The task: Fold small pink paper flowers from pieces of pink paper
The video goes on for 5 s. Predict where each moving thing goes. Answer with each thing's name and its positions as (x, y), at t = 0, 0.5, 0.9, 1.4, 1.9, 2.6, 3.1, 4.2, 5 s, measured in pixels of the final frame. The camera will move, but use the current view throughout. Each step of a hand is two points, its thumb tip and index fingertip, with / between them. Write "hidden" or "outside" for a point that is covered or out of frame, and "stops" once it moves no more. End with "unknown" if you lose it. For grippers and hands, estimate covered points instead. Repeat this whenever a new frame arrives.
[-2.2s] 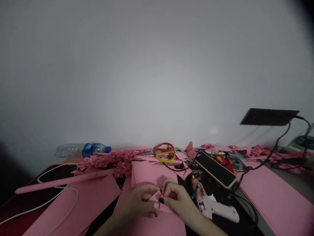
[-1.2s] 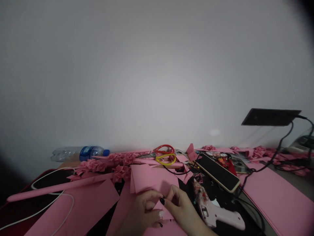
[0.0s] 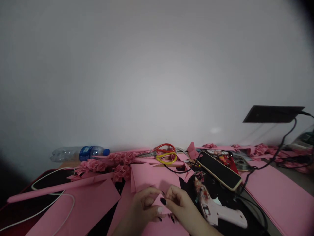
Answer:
small folded pink paper: (161, 205) (161, 205) (162, 206) (161, 210) (159, 206) (160, 207) (159, 205) (159, 196) (159, 197)
left hand: (166, 211)/(162, 197) (167, 209)/(163, 199) (166, 210)/(162, 200) (164, 205)/(162, 203) (156, 200)/(155, 209) (154, 197)/(154, 205) (156, 195)/(151, 210) (165, 202)/(154, 196) (165, 202)/(150, 200)
right hand: (161, 195)/(170, 203) (160, 196)/(170, 204) (160, 197)/(170, 205) (161, 199)/(170, 207) (158, 210)/(168, 213) (160, 201)/(168, 210) (160, 201)/(165, 209) (167, 192)/(173, 188) (166, 191)/(170, 190)

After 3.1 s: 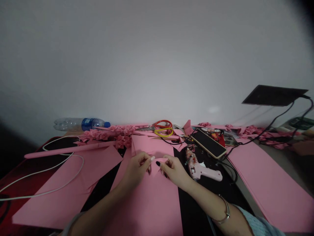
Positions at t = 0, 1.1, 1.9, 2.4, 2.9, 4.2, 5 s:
small folded pink paper: (156, 165) (156, 159) (156, 159) (156, 158) (154, 158) (154, 161) (156, 153)
left hand: (153, 158)/(149, 167) (161, 162)/(152, 159) (161, 162)/(148, 161) (161, 162)/(160, 159) (157, 155)/(158, 160) (157, 156)/(154, 163) (160, 156)/(156, 158)
right hand: (157, 162)/(160, 168) (163, 156)/(168, 154) (162, 156)/(166, 155) (164, 157)/(159, 158) (164, 160)/(154, 152) (162, 160)/(154, 158) (170, 156)/(165, 146)

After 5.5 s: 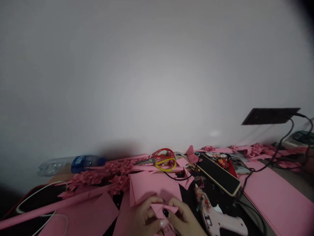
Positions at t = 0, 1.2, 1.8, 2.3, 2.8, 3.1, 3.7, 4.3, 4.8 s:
small folded pink paper: (163, 212) (160, 215) (161, 218) (162, 220) (162, 202) (161, 215) (164, 209) (162, 211) (161, 211)
right hand: (164, 209)/(169, 217) (162, 217)/(173, 229) unknown

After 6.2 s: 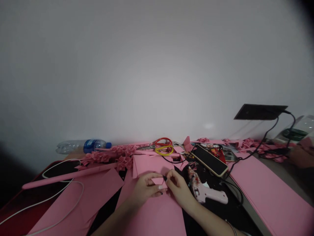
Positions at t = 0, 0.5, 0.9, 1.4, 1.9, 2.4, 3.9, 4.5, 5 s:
right hand: (164, 178)/(168, 182) (165, 172)/(168, 181) (163, 180)/(168, 180) (165, 178)/(167, 180) (165, 177)/(169, 181) (165, 176)/(169, 181) (165, 177)/(168, 181) (160, 181)/(167, 192) (162, 178)/(166, 190)

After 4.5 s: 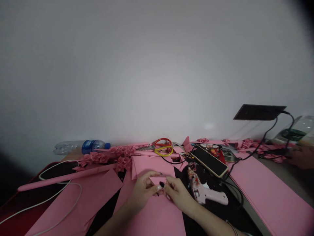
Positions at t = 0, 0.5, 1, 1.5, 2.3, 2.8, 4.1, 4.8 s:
small folded pink paper: (158, 182) (157, 183) (159, 177) (156, 176) (159, 182) (159, 183) (159, 185) (161, 191)
left hand: (164, 184)/(162, 176) (163, 187)/(161, 175) (159, 177)/(155, 171) (160, 176)/(153, 181) (163, 181)/(161, 179) (163, 179)/(160, 187) (163, 188)/(161, 175) (164, 195)/(165, 178)
right hand: (160, 183)/(167, 193) (161, 180)/(166, 191) (163, 178)/(162, 192) (163, 178)/(162, 179) (165, 178)/(159, 177) (166, 183)/(157, 185) (168, 178)/(164, 177) (160, 184)/(168, 197)

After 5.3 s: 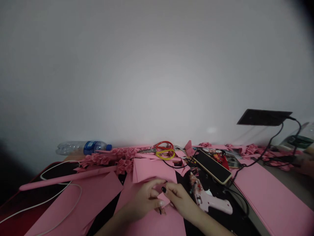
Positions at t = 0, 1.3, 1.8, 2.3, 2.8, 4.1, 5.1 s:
small folded pink paper: (163, 199) (160, 190) (160, 187) (163, 191) (157, 181) stops
left hand: (165, 204)/(169, 184) (162, 185)/(159, 185) (162, 182)/(155, 185) (164, 191)/(160, 199) (160, 182)/(155, 184) (161, 183)/(158, 189) (158, 182)/(158, 180)
right hand: (162, 188)/(168, 202) (163, 186)/(167, 196) (162, 185)/(167, 190) (163, 181)/(166, 189) (156, 181)/(155, 179) (161, 187)/(158, 180) (161, 186)/(158, 181)

